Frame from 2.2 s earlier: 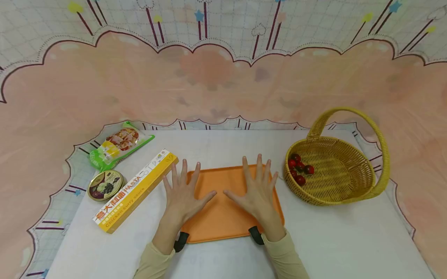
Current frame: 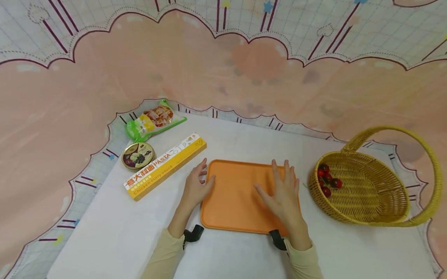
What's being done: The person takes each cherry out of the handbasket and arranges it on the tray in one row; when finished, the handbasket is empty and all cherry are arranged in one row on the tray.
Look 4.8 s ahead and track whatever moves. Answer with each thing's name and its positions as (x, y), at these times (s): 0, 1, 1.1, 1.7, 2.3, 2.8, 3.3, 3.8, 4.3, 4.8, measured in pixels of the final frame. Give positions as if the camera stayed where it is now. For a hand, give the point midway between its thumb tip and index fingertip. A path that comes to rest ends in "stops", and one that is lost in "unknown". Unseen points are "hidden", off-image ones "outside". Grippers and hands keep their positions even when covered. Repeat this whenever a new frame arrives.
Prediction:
red cherry: (337, 184) hidden hidden (337, 182) (336, 176) (312, 153) (251, 164) (225, 175) (221, 177) (221, 175)
right hand: (260, 174) (318, 157) (327, 157) (335, 178) (334, 173) (304, 152) (247, 160) (220, 171) (216, 174) (216, 172)

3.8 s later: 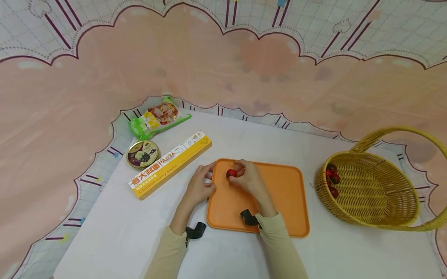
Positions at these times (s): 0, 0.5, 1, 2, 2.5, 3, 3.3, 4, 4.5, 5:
dark red cherry: (332, 168) (332, 168) (332, 168) (332, 168) (332, 168) (332, 168) (332, 168) (336, 167) (317, 159) (261, 165)
right hand: (226, 171) (221, 173) (222, 172) (241, 164) (323, 155) unknown

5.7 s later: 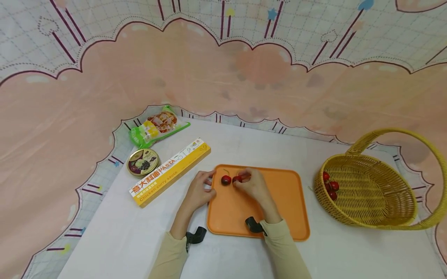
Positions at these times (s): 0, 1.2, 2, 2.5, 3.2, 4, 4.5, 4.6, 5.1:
red cherry: (335, 186) hidden (331, 186) (336, 172) (253, 179) (246, 180) stops
right hand: (232, 180) (307, 155) (329, 184) (327, 170) (249, 176) (256, 172) (310, 155) (319, 156) (324, 173)

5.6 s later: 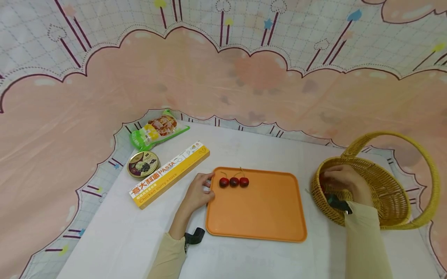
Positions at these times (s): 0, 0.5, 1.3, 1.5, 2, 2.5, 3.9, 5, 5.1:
red cherry: (324, 178) (336, 170) (269, 177) (258, 181) (253, 182) stops
red cherry: (323, 188) (323, 188) (323, 188) (323, 188) (323, 188) (323, 188) (323, 187) (316, 170) (304, 171)
right hand: (318, 175) (330, 167) (266, 175) (255, 178) (250, 179) (266, 172) (315, 185) (309, 169) (298, 168)

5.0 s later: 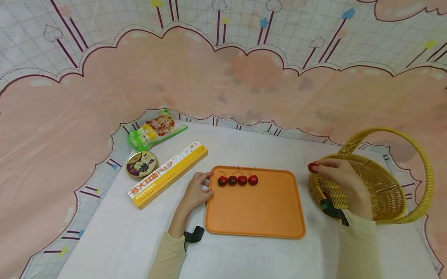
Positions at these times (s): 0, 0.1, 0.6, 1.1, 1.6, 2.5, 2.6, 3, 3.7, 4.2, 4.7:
red cherry: (313, 167) (301, 168) (265, 177) (261, 178) stops
red cherry: (326, 195) (326, 195) (326, 195) (326, 195) (326, 195) (326, 195) (326, 195) (326, 194) (324, 171) (275, 175) (269, 180)
right hand: (306, 166) (296, 166) (261, 176) (259, 175) (266, 172) (324, 172) (323, 179) (318, 191) (318, 169) (269, 173) (263, 177)

